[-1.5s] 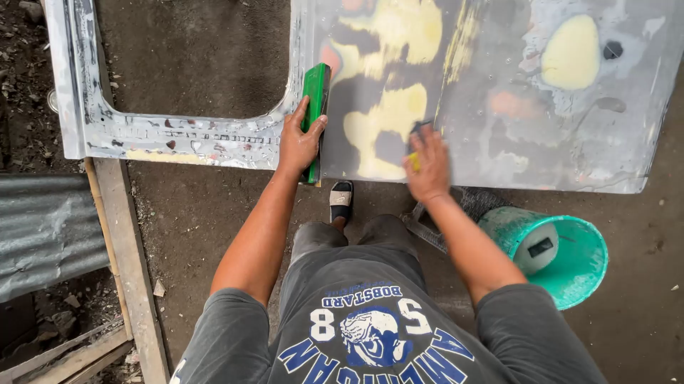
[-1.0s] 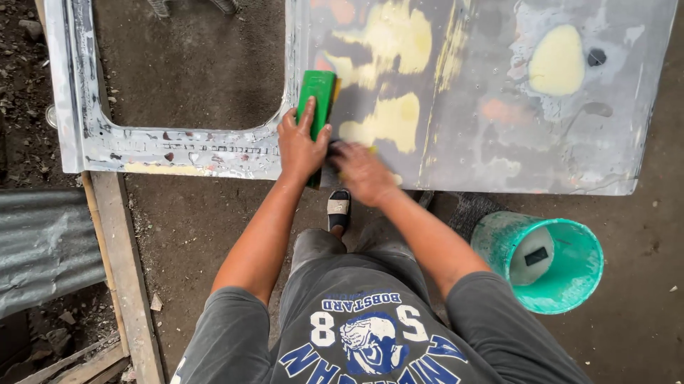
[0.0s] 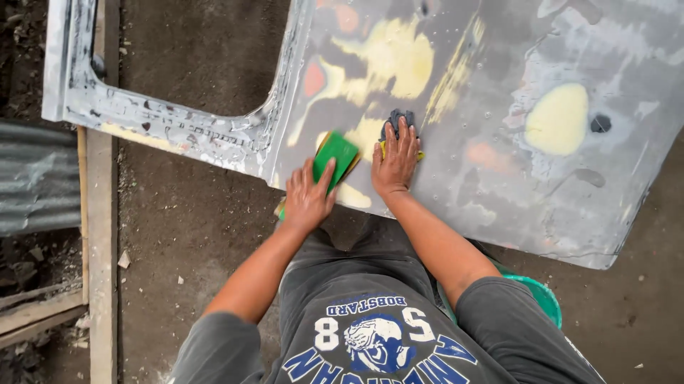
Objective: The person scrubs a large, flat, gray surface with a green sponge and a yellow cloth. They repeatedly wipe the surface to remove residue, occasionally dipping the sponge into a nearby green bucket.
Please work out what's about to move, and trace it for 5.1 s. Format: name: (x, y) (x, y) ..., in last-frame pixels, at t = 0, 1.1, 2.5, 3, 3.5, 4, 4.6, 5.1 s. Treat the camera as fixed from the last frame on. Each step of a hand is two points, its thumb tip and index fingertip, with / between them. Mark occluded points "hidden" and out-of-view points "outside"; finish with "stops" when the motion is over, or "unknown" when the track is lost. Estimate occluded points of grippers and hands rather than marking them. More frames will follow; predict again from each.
green sanding block: (318, 175) (341, 108) (323, 178) (363, 134) (362, 111) (344, 143) (328, 155) (330, 166)
yellow and gray cloth: (399, 134) (397, 137) (399, 137) (413, 149) (413, 154) (415, 149) (390, 150) (396, 153)
left hand: (334, 191)/(333, 159) (355, 127)/(358, 88) (333, 200)/(342, 167) (374, 152)/(380, 116) (373, 131)/(379, 95) (357, 160)/(363, 127) (342, 173)/(348, 140) (342, 186)/(345, 150)
right hand: (378, 145)/(390, 123) (375, 149)/(387, 124) (384, 151)/(393, 128) (402, 162)/(413, 143) (403, 166)/(415, 146) (402, 161)/(416, 144) (379, 166)/(390, 145) (381, 163)/(394, 144)

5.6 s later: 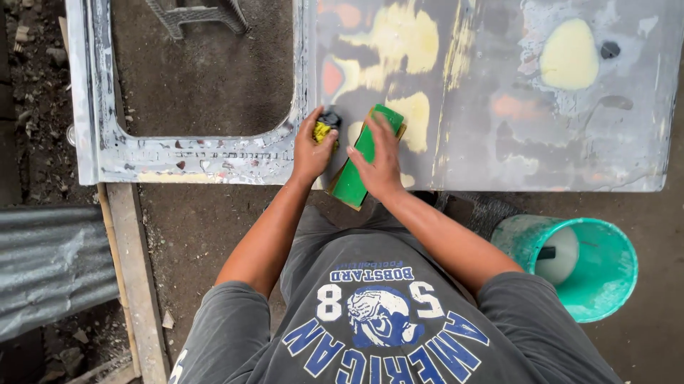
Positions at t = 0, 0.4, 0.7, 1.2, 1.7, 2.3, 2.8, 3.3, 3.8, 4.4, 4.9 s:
green sanding block: (368, 157) (368, 148) (384, 128) (391, 142) (388, 127) (389, 168) (386, 121) (381, 94) (384, 102) (386, 102) (396, 148)
left hand: (340, 136)/(328, 107) (338, 156)/(336, 125) (334, 154)/(334, 125) (342, 151)/(335, 129) (340, 151)/(334, 128) (342, 144)/(335, 126) (340, 147)/(335, 126) (339, 149)/(333, 130) (337, 146)/(331, 126) stops
right hand: (348, 152)/(360, 122) (354, 162)/(383, 122) (368, 141)/(380, 104) (373, 148)/(391, 125) (371, 130)/(387, 108) (373, 179)/(380, 154) (371, 132)/(377, 104) (364, 104)/(372, 77) (370, 109)/(377, 83) (371, 110)/(379, 83) (383, 157)/(388, 131)

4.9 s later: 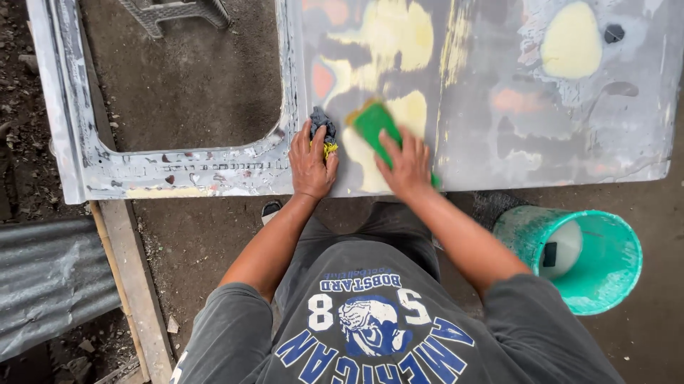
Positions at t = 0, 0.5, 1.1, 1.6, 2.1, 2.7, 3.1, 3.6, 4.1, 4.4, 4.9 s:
green sanding block: (392, 150) (382, 173) (381, 168) (379, 143) (402, 88) (403, 98) (415, 130) (430, 126) stops
yellow and gray cloth: (323, 132) (325, 131) (326, 130) (325, 131) (327, 130) (328, 133) (336, 73) (324, 67) stops
left hand: (332, 154)/(322, 127) (333, 153)/(324, 127) (334, 153)/(325, 127) (335, 152)/(326, 127) (332, 153)/(324, 127) (333, 153)/(325, 127) (337, 86)/(348, 54) (402, 83)/(393, 34) (400, 149)/(398, 100) (389, 191)/(395, 144) (376, 137)/(361, 89)
right hand: (378, 160)/(382, 133) (365, 182)/(369, 155) (365, 178)/(371, 148) (365, 153)/(371, 121) (380, 97)/(397, 67) (384, 108)/(400, 78) (395, 135)/(413, 109) (412, 127)/(437, 104) stops

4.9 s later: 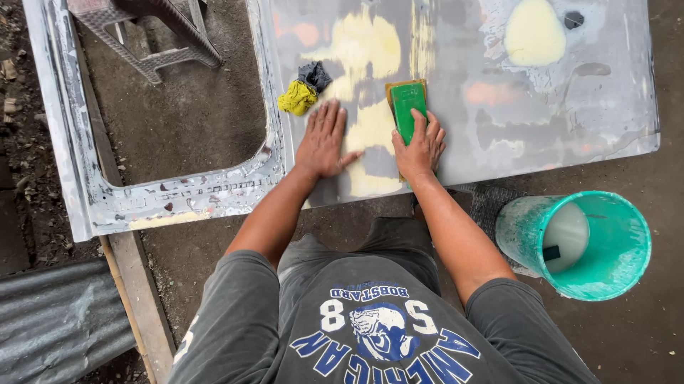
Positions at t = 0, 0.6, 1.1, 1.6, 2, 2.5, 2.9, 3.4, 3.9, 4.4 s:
left hand: (359, 147)/(339, 104) (376, 214)/(383, 172) (385, 210)/(384, 167) (391, 140)/(395, 104) (393, 109)/(385, 65) (365, 172)/(362, 135) (369, 135)/(353, 95) (356, 168)/(347, 127) (369, 208)/(367, 161) (371, 197)/(379, 159)

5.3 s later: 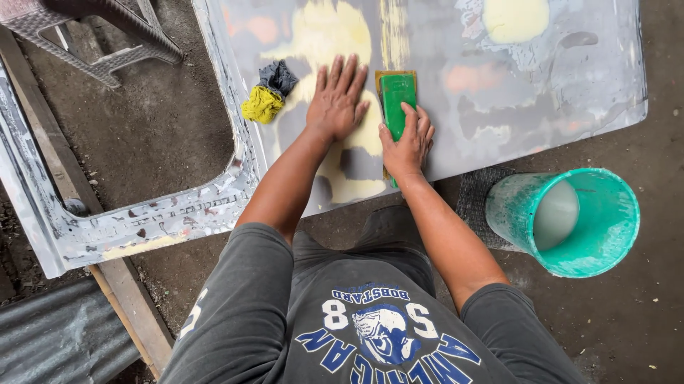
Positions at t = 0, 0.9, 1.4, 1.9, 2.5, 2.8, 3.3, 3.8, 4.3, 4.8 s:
green sanding block: (401, 126) (403, 129) (402, 129) (403, 128) (403, 128) (403, 129) (403, 128) (403, 130) (378, 145) (341, 151)
left hand: (366, 99)/(360, 62) (340, 228)/(345, 186) (354, 163)/(355, 124) (341, 224)/(346, 176) (344, 214)/(354, 172) (358, 184)/(364, 140) (325, 243)/(333, 194) (339, 194)/(348, 155) (331, 238)/(335, 193) (280, 124)/(278, 95)
right hand: (380, 128)/(403, 103) (384, 131)/(405, 107) (382, 131)/(405, 106) (384, 131)/(405, 106) (384, 130)/(406, 105) (383, 130)/(405, 106) (383, 131)/(405, 106) (384, 130)/(405, 105) (364, 156)/(378, 127) (328, 164)/(328, 133)

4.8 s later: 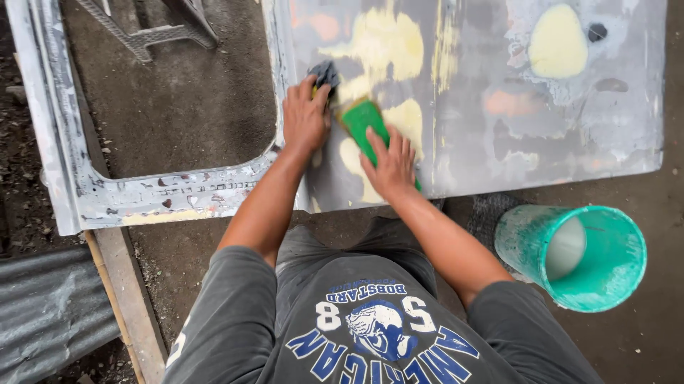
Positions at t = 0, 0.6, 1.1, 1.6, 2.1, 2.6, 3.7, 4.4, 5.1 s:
green sanding block: (378, 148) (367, 161) (378, 180) (369, 165) (370, 119) (364, 92) (365, 142) (375, 108) (369, 103)
yellow and gray cloth: (322, 85) (305, 114) (306, 110) (311, 111) (325, 110) stops
left hand: (324, 113)/(328, 86) (315, 137)/(311, 115) (317, 138)/(312, 114) (324, 138)/(321, 113) (330, 143)/(328, 108) stops
right hand: (363, 159)/(370, 129) (352, 171)/(360, 142) (358, 190)/(368, 161) (353, 176)/(363, 145) (352, 127)/(367, 95) (348, 102)/(360, 70) (349, 146)/(364, 116) (357, 114)/(374, 88) (351, 110)/(366, 83)

